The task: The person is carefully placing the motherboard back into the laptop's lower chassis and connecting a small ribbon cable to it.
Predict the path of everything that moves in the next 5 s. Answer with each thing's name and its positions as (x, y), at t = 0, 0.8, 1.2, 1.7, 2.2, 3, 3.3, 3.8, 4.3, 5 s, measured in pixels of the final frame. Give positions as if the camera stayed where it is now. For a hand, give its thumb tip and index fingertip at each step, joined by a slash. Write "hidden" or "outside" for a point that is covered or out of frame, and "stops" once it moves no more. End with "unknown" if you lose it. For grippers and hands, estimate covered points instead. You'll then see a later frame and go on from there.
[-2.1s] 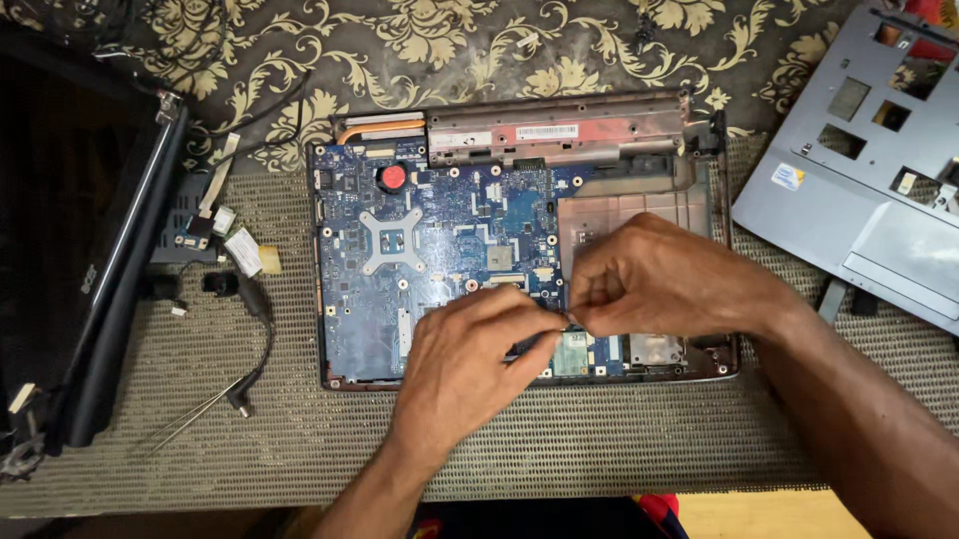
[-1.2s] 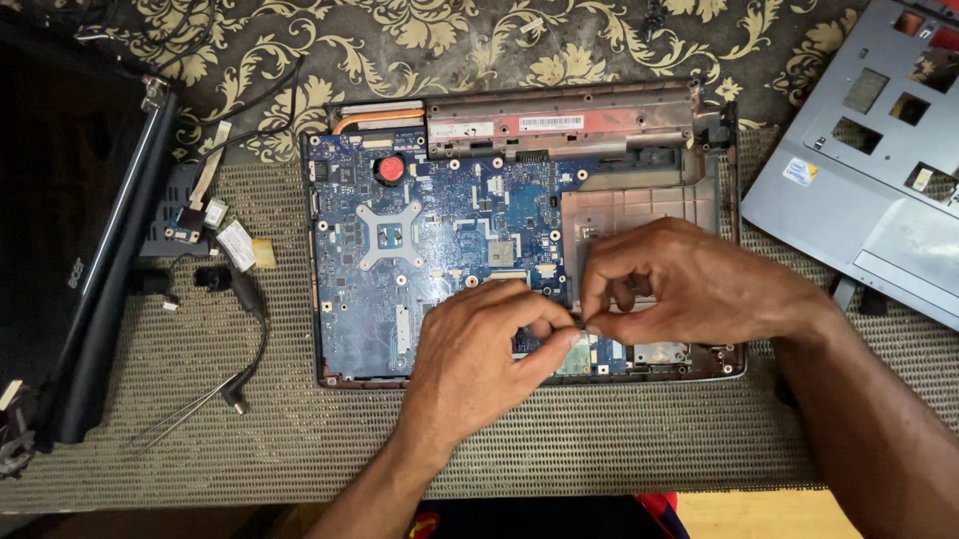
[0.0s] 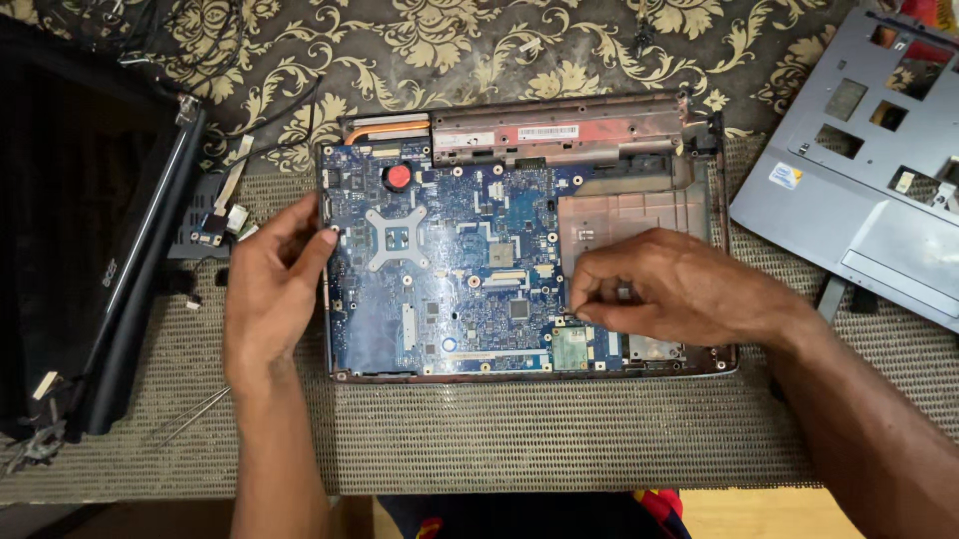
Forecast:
laptop lower chassis with blue motherboard: (524, 243) (514, 251) (515, 247) (514, 246) (514, 246) (511, 263) (513, 241) stops
left hand: (335, 238)/(315, 195) (272, 306)/(260, 235) (277, 304)/(264, 232) (276, 302)/(263, 228) (275, 301)/(264, 227) (267, 319)/(256, 258) (277, 294)/(275, 220) (280, 290)/(276, 213) (281, 288)/(277, 207) (281, 283)/(277, 201)
right hand: (590, 318)/(585, 321) (641, 332)/(582, 343) (643, 331)/(582, 343) (615, 332)/(578, 344) (603, 335)/(586, 343) (634, 334)/(574, 345) (619, 329)/(571, 343) (612, 329)/(572, 344) (595, 347)/(582, 345) (598, 312)/(594, 335)

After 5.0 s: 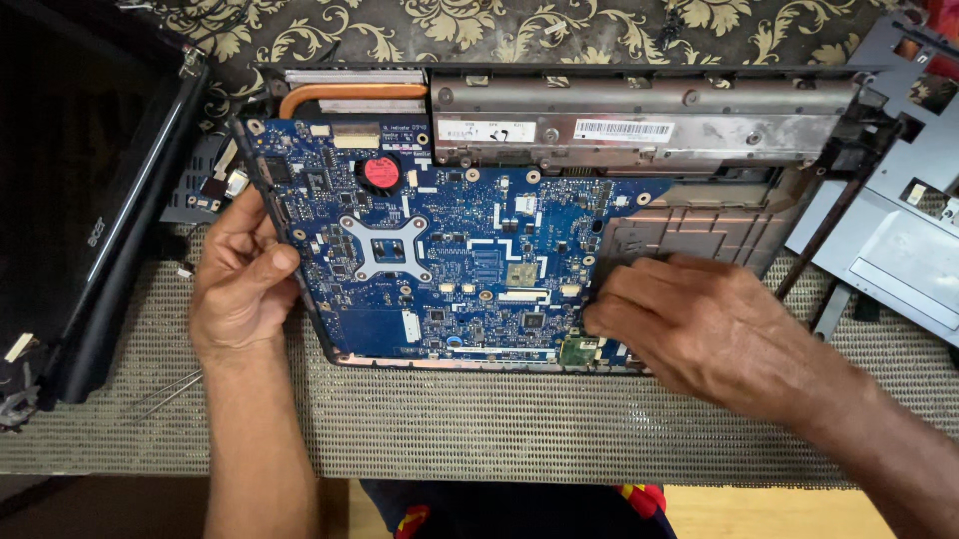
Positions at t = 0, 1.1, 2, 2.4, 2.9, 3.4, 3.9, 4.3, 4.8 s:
right hand: (616, 305)/(610, 328) (614, 309)/(603, 327) (611, 320)/(601, 328) (624, 311)/(595, 330) (612, 316)/(594, 324) (611, 320)/(597, 326) (615, 321)/(590, 328) (608, 327)/(593, 332) (607, 317)/(597, 331)

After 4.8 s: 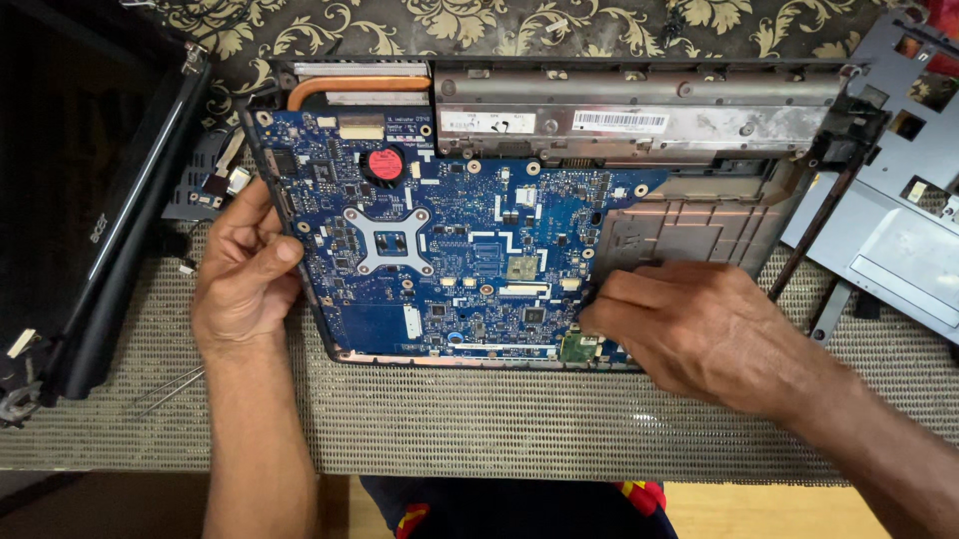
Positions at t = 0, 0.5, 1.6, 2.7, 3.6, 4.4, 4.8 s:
left hand: (296, 248)/(293, 165) (294, 249)/(293, 163) (297, 244)/(299, 160) (294, 244)/(293, 158) (295, 240)/(297, 153) (297, 237)/(300, 148) (334, 214)/(312, 154)
right hand: (607, 312)/(597, 327) (611, 315)/(590, 328) (624, 329)/(596, 325) (601, 347)/(603, 340) (608, 331)/(608, 345) (596, 338)/(608, 342) (588, 316)/(609, 341)

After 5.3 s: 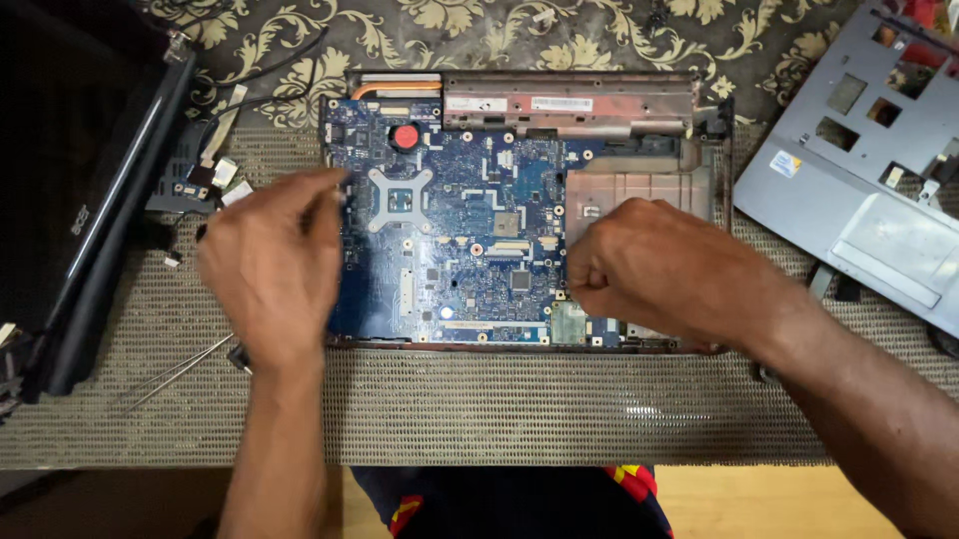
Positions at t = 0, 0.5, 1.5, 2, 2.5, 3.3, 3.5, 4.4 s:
left hand: (334, 193)/(346, 195) (562, 313)/(568, 296) (566, 297)/(564, 300) (563, 302)/(567, 300) stops
right hand: (588, 294)/(611, 324) (585, 301)/(592, 312) (598, 293)/(598, 316) (581, 300)/(601, 317) (588, 305)/(582, 295) (586, 297)/(588, 305) stops

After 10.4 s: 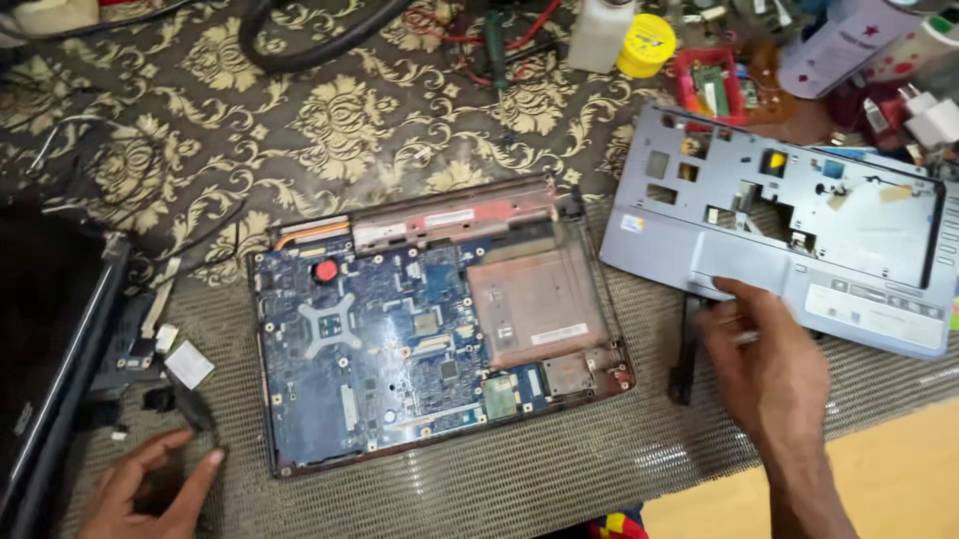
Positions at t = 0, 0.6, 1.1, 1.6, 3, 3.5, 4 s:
gray laptop palm rest cover: (782, 232) (796, 218) (899, 122) (806, 235) (668, 234) stops
green-handled screwdriver: (496, 63) (496, 63) (496, 63) (496, 63) (622, 245) (625, 253) (633, 280)
right hand: (695, 324)/(716, 285) (763, 298)/(756, 249) (924, 178)/(941, 148) (731, 320)/(705, 260) (635, 274)/(608, 244) (642, 273)/(611, 258) (641, 295)/(613, 286)

